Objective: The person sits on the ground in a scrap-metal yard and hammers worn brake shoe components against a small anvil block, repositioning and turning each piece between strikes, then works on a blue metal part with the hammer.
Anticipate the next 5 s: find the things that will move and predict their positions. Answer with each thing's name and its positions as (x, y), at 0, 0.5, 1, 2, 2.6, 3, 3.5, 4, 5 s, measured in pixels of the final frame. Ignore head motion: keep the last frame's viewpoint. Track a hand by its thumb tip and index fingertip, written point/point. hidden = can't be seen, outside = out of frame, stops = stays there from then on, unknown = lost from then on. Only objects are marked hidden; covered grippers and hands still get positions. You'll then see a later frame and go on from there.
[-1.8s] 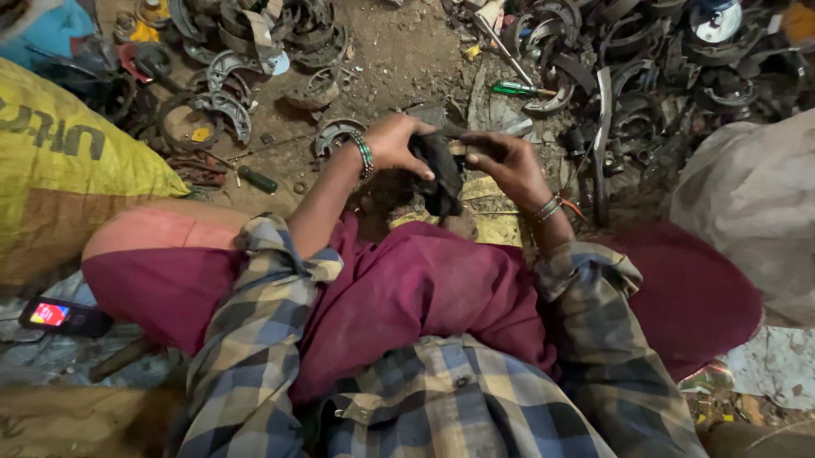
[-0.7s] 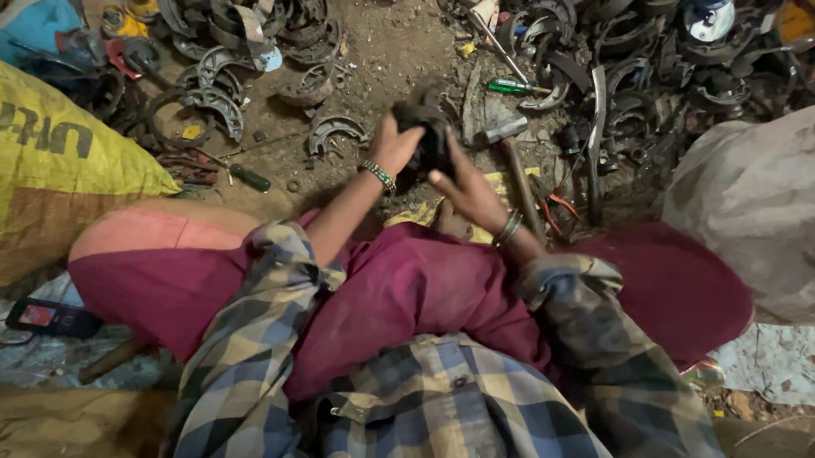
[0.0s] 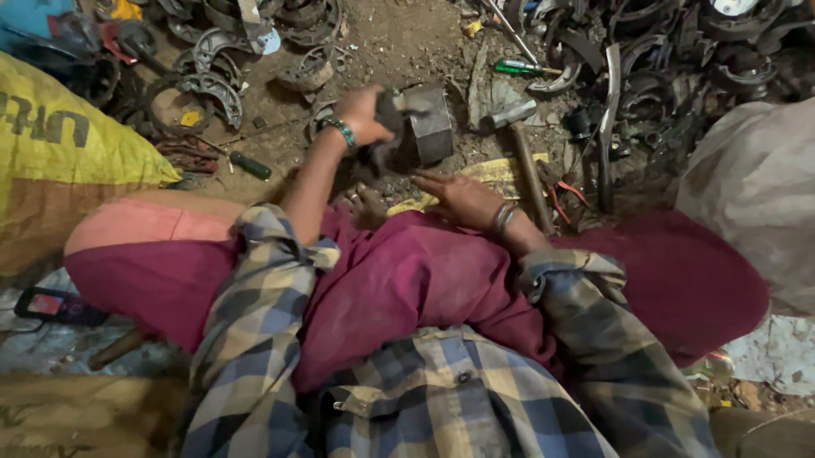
wooden-handled hammer: (521, 142) (514, 132) (518, 136) (478, 98) (480, 94) (443, 124) (557, 31) outside (475, 78)
black cloth rag: (379, 134) (395, 145) (397, 145) (406, 148) (413, 139) stops
worn brake shoe: (405, 102) (405, 121) (407, 123) (414, 121) (422, 120) stops
left hand: (396, 138)/(386, 96) (405, 141)/(387, 113) (401, 146)/(389, 128) (413, 134)/(399, 121) (416, 138)/(403, 122) (422, 121)/(406, 118) (415, 137)/(406, 121) (418, 134)/(410, 113) (413, 132)/(405, 115)
right hand: (433, 214)/(415, 175) (498, 167)/(501, 143) (511, 163)/(534, 147) (470, 130)/(481, 133) (482, 130)/(496, 115) (452, 157)/(472, 148) (539, 67)/(578, 32) (549, 34)/(542, 34) (461, 95)/(490, 62)

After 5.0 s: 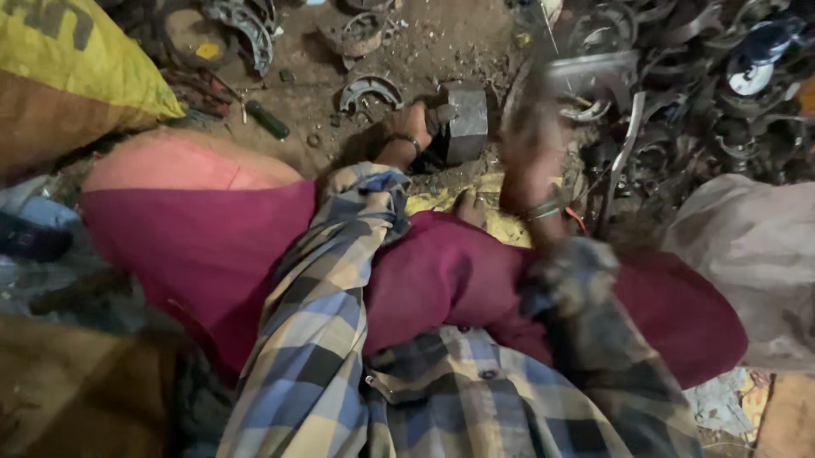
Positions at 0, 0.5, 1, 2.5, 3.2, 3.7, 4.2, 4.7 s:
wooden-handled hammer: (554, 95) (701, 61) (601, 60) (709, 37) (615, 45) (499, 111) (674, 64) (641, 52)
left hand: (430, 124)/(425, 105) (428, 127)/(423, 107) (426, 122)/(419, 105) (422, 130)/(418, 113) (425, 125)/(417, 110) (423, 133)/(418, 124) (420, 131)/(415, 115) (428, 136)/(414, 113)
right hand: (514, 105)/(547, 80) (769, 22)/outside (562, 101)/(565, 109) (663, 81)/(659, 63) (584, 108)/(576, 110) (494, 138)/(514, 134) (650, 67)/(660, 41) (609, 93)/(598, 92)

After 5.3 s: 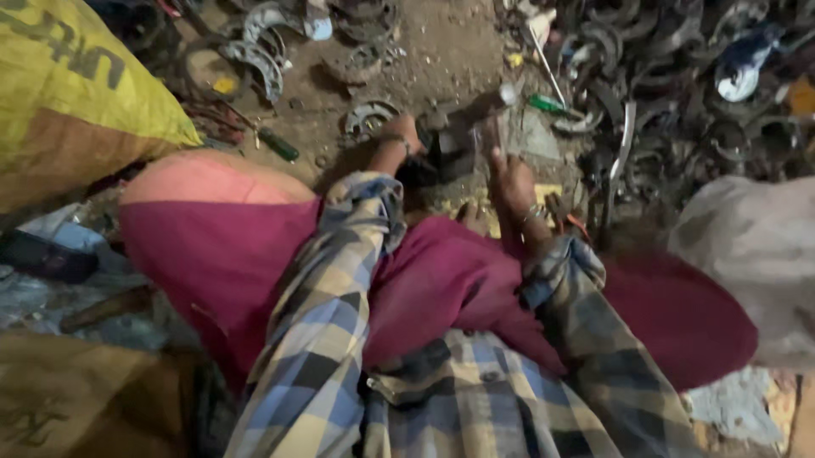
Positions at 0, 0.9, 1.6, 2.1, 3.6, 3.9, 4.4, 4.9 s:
wooden-handled hammer: (492, 130) hidden hidden (513, 179) (481, 149) (536, 117) (536, 157) (541, 180)
black cloth rag: (420, 153) (463, 141) (450, 148) (455, 146) (446, 143) (447, 137) (449, 137) (463, 162)
worn brake shoe: (432, 122) (484, 132) (471, 137) (465, 126) (450, 114) (449, 113) (449, 105) (466, 130)
left hand: (431, 151)/(409, 130) (456, 141)/(464, 120) (440, 143)/(454, 124) (456, 142)/(454, 119) (457, 125)/(448, 96) (458, 137)/(444, 106) (459, 136)/(449, 104) (463, 168)/(478, 124)
right hand: (490, 145)/(492, 163) (523, 119)/(504, 134) (510, 123)/(495, 132) (539, 121)/(534, 124) (478, 187)/(501, 167) (515, 163)/(535, 150) (520, 164)/(527, 175) (471, 151)/(488, 123)

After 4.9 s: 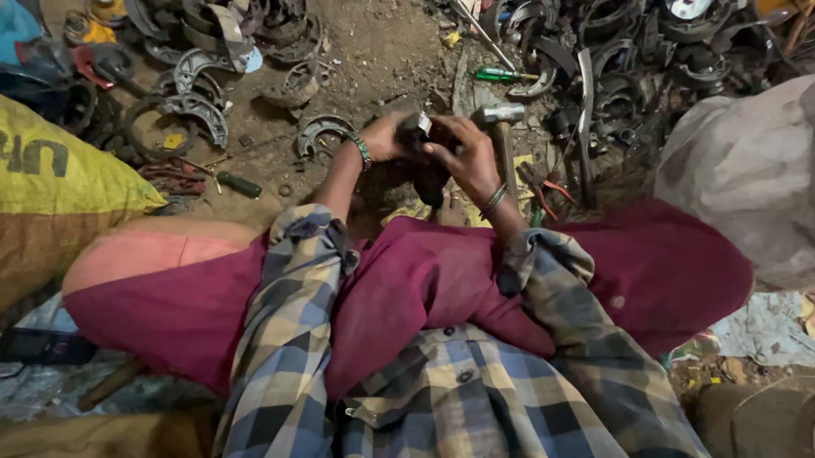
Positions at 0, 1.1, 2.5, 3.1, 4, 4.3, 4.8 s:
black cloth rag: (424, 155) (408, 140) (416, 134) (493, 114) (480, 125) (478, 126) (455, 125)
worn brake shoe: (419, 123) (393, 104) hidden hidden hidden hidden hidden
grey curved brake shoe: (323, 129) (323, 129) (323, 129) (323, 129) (323, 129) (344, 103) (355, 52)
left hand: (429, 160)/(432, 113) (418, 139)/(403, 110) (406, 141)/(412, 116) (312, 69)/(299, 77) (303, 107)/(296, 110) (331, 77)/(333, 73) (340, 43)/(360, 46)
right hand: (426, 144)/(435, 112) outside (468, 119)/(513, 37) (484, 127)/(501, 78) (476, 142)/(492, 90) (474, 140)/(488, 87) (455, 140)/(473, 84)

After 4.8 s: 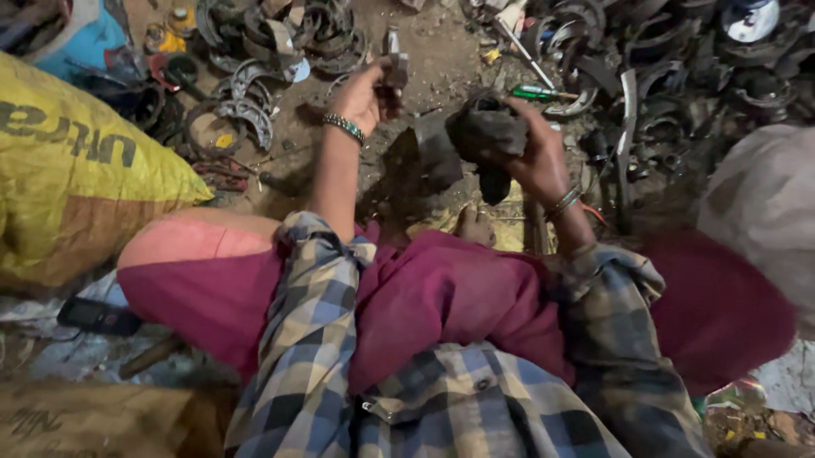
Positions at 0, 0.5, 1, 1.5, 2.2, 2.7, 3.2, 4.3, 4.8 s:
black cloth rag: (486, 140) (514, 115) (509, 117) (492, 114) (529, 119) (549, 126) (537, 132) (552, 113) (496, 127)
grey curved brake shoe: (393, 66) (448, 28) (465, 44) (471, 85) (563, 53) (588, 65) (578, 85) (592, 55) (563, 100)
left hand: (382, 57)/(400, 60) (429, 71)/(453, 33) (435, 96)/(455, 66) (455, 112)/(453, 62) (487, 115)/(510, 92) (525, 122)/(531, 83) (538, 178)/(532, 84) (510, 166)/(505, 161) (479, 126)/(471, 115)
right hand: (485, 155)/(507, 101) (520, 127)/(535, 92) (504, 132)/(534, 83) (478, 120)/(519, 74) (582, 123)/(547, 90) (567, 136)/(567, 103) (532, 128)/(559, 89) (596, 100)/(587, 95) (505, 127)/(521, 105)

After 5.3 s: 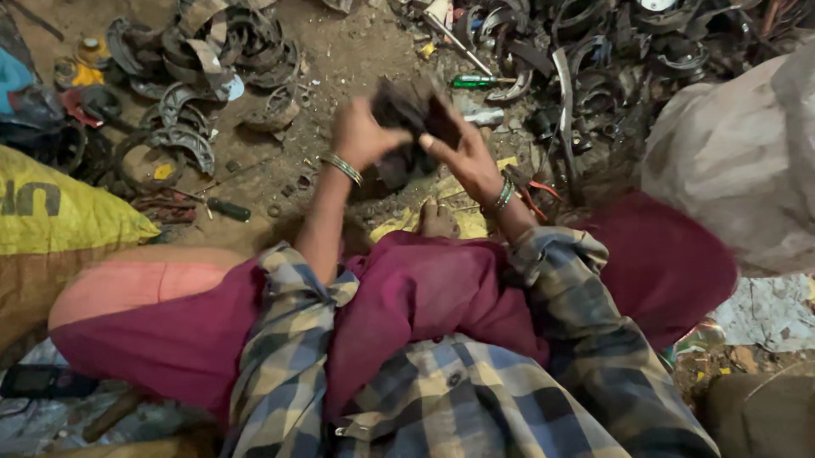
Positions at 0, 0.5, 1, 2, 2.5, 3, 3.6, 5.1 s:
black cloth rag: (401, 130) (289, 75) (297, 82) (319, 89) (332, 98) (352, 123) (372, 147) (394, 150)
hexagonal steel anvil block: (384, 140) (380, 134) (400, 129) (417, 119) (414, 128) stops
left hand: (404, 132)/(382, 101) (297, 79)/(251, 70) (301, 88)/(259, 80) (308, 77)/(277, 79) (311, 74)/(289, 84) unknown
right hand: (428, 137)/(434, 98) (374, 177)/(380, 125) (401, 153)/(367, 111) (389, 140)/(390, 94) (376, 207)/(353, 182) (387, 165)/(357, 133) (409, 198)/(388, 178) (466, 149)/(473, 147)

